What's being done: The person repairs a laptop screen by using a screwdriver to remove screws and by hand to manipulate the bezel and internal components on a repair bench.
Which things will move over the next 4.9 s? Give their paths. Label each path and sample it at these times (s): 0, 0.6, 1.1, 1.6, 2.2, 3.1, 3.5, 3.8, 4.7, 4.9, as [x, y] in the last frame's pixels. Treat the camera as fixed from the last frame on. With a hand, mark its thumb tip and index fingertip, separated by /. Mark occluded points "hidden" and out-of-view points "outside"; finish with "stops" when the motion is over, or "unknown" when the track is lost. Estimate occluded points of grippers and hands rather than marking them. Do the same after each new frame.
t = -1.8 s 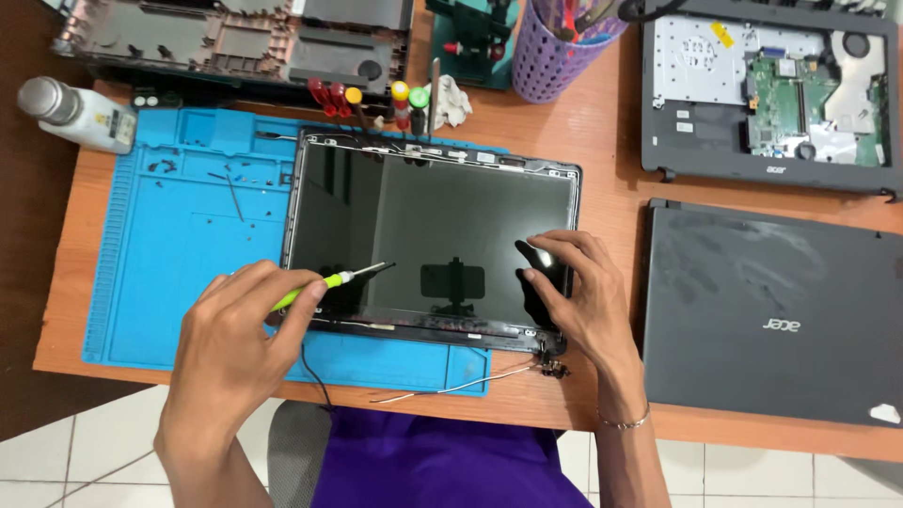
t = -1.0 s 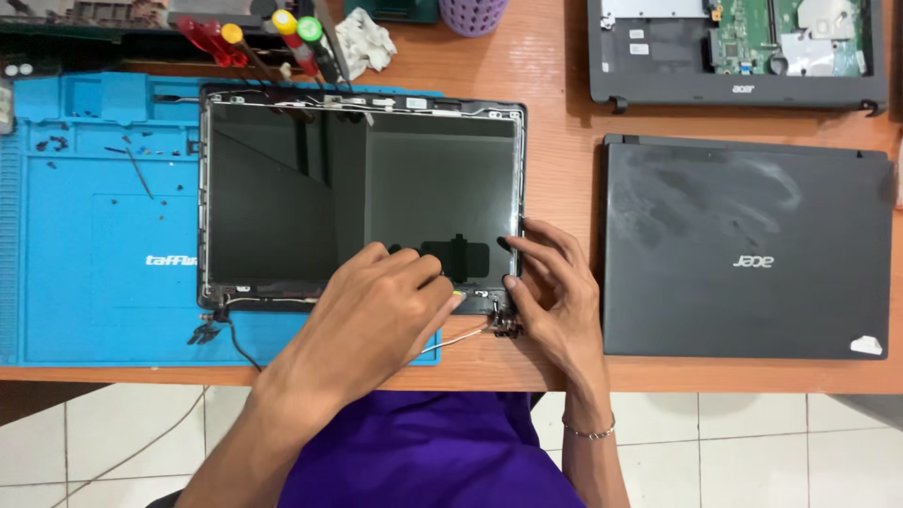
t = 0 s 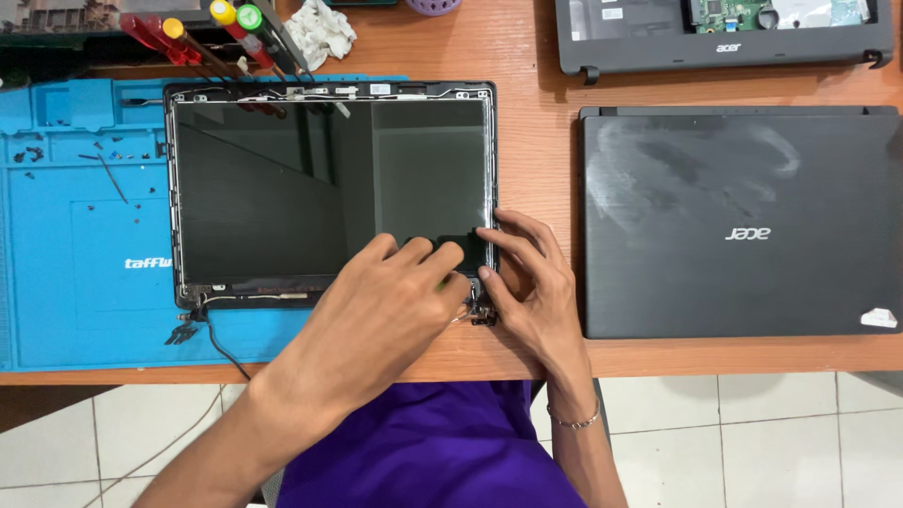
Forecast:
green-handled screwdriver: hidden hidden hidden hidden hidden hidden hidden hidden [178, 294] [133, 317]
left hand: [429, 305]/[436, 294] [428, 292]/[424, 278] [442, 291]/[440, 265] [447, 287]/[443, 266] [444, 290]/[444, 261] [448, 292]/[453, 266] [461, 298]/[457, 281] [452, 300]/[453, 281] [171, 299]/[165, 294] [126, 327]/[127, 325]
right hand: [483, 271]/[481, 230] [483, 271]/[486, 230] [483, 274]/[488, 233] [488, 275]/[486, 233] [488, 274]/[486, 236] [492, 276]/[492, 237] [493, 278]/[491, 234] [497, 276]/[491, 234] [454, 289]/[459, 226] [425, 256]/[435, 228]

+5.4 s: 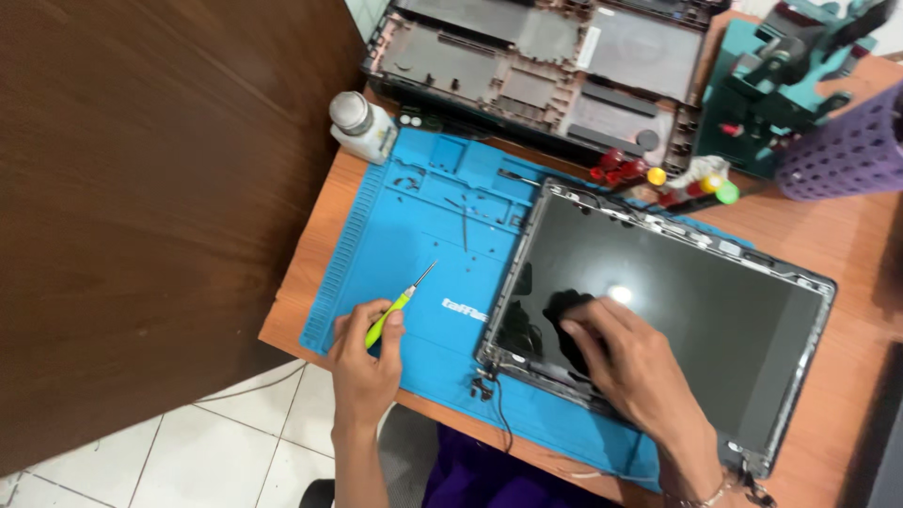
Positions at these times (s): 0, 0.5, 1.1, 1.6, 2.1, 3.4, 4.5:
green-handled screwdriver: [398, 305] [383, 252] [405, 195] [407, 183] [408, 182] [391, 201] [403, 225]
blue silicone compartment lid: [480, 167] [480, 167] [494, 155] [499, 160] [494, 158] [492, 166] [492, 166]
left hand: [398, 313]/[390, 308] [385, 263]/[377, 260] [398, 206]/[394, 191] [402, 187]/[400, 179] [404, 182]/[401, 178] [383, 188]/[378, 197] [395, 216]/[390, 215]
right hand: [568, 329]/[570, 315] [482, 205]/[501, 178] [507, 162]/[514, 154] [520, 185]/[515, 137] [513, 189]/[511, 147] [467, 213]/[467, 198] [466, 232]/[469, 231]

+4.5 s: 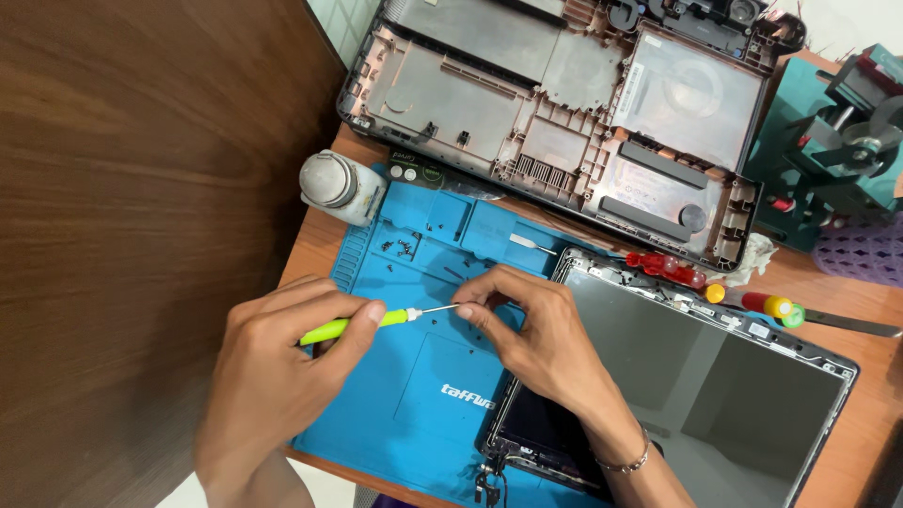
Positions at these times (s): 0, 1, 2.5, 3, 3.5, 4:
green-handled screwdriver: [384, 319] [364, 364] outside [640, 484] [528, 494] [560, 505]
left hand: [374, 308]/[368, 303] [366, 362]/[362, 350] outside [643, 492]/[631, 475] [535, 499]/[517, 483] outside/[547, 491]
right hand: [459, 308]/[462, 303] [442, 348]/[439, 335] [726, 503]/[744, 454] [784, 491]/[814, 460] [807, 474]/[820, 452] outside/[844, 481]

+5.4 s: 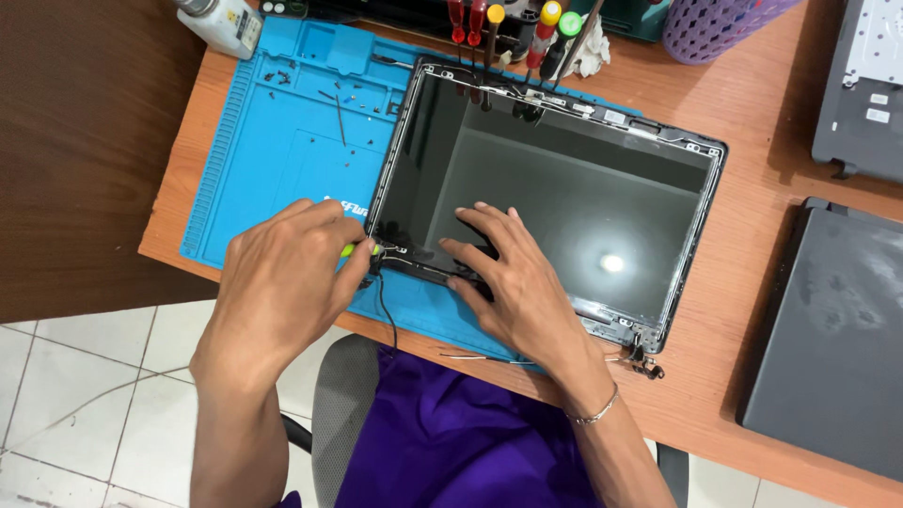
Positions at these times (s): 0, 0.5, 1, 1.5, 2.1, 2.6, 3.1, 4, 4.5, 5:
green-handled screwdriver: [353, 250] [356, 250] [380, 248] hidden hidden [305, 231] [292, 213] [265, 135] [286, 84] [300, 68]
blue silicone compartment lid: [351, 47] [351, 47] [351, 47] [351, 47] [351, 47] [351, 47] [351, 47] [351, 47] [368, 42] [372, 32]
left hand: [366, 245]/[352, 251] [368, 242]/[355, 248] [368, 255]/[365, 249] [370, 253]/[374, 249] [358, 264]/[357, 259] [302, 242]/[295, 230] [284, 223]/[278, 213] [258, 142]/[253, 138] [280, 89]/[278, 91] [292, 75]/[295, 65]
right hand: [451, 285]/[445, 245] [450, 284]/[444, 245] [435, 290]/[423, 248] [429, 295]/[406, 256] [432, 294]/[409, 254] [415, 273]/[403, 234] [360, 212]/[363, 199] [389, 115]/[377, 87] [413, 113]/[380, 38] [412, 113]/[391, 30]

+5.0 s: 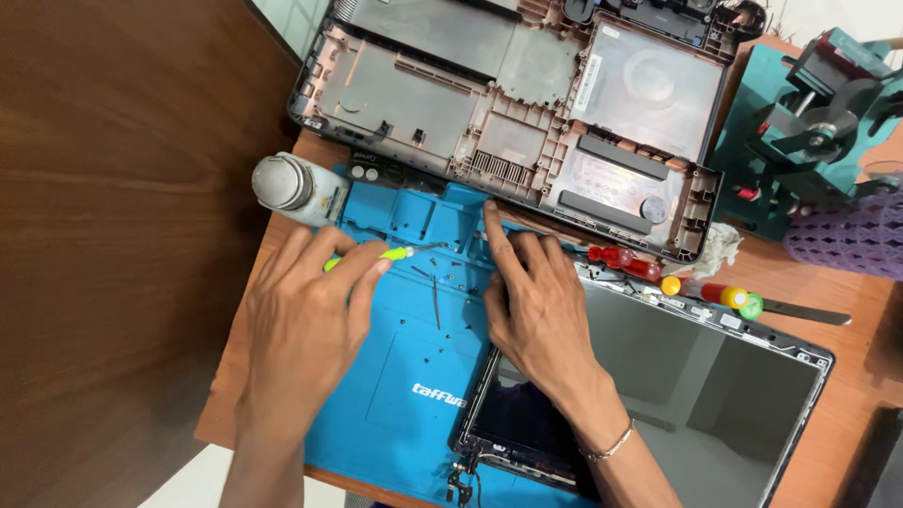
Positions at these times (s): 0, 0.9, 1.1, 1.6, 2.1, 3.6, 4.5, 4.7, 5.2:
green-handled screwdriver: [389, 255] [399, 236] [394, 247] [360, 276] [356, 290] [358, 346] [364, 351] [344, 330] [293, 302]
blue silicone compartment lid: [467, 199] [467, 199] [465, 200] [463, 221] stops
left hand: [381, 266]/[382, 249] [386, 237]/[375, 241] [380, 250]/[375, 247] [352, 284]/[350, 271] [341, 297]/[339, 285] [336, 351]/[333, 342] [351, 362]/[342, 349] [334, 340]/[331, 332] [289, 306]/[289, 303]
right hand: [500, 285]/[492, 203] [500, 282]/[493, 201] [497, 281]/[492, 203] [474, 275]/[482, 267] [423, 288]/[423, 268] [440, 328]/[432, 303] [454, 314]/[451, 302] [436, 288]/[437, 271] [404, 278]/[388, 247]

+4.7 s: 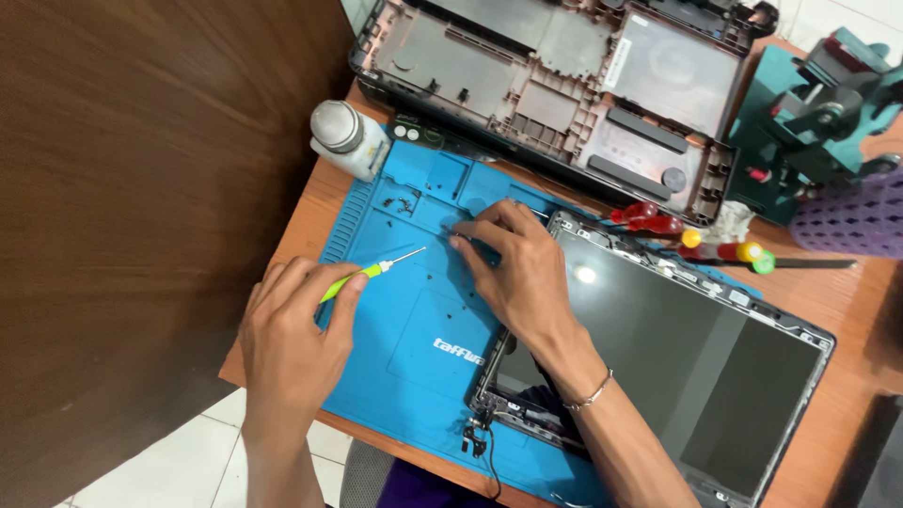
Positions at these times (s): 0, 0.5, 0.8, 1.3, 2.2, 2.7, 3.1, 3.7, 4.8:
green-handled screwdriver: [370, 272] [325, 242] [338, 239] [344, 235] [360, 279] [418, 317] [484, 358] [508, 449] hidden
left hand: [360, 279]/[357, 274] [322, 244]/[321, 244] [336, 237]/[333, 242] [341, 235]/[336, 237] [349, 279]/[346, 278] [412, 317]/[401, 313] [475, 371]/[476, 352] [503, 466]/[484, 458] [474, 445]/[463, 454]
right hand: [456, 245]/[458, 230] [427, 234]/[416, 203] [422, 233]/[415, 201] [417, 230]/[408, 202] [424, 249]/[419, 237] [484, 298]/[478, 283] [528, 351]/[522, 335] [523, 431]/[517, 401] [538, 436]/[537, 418]

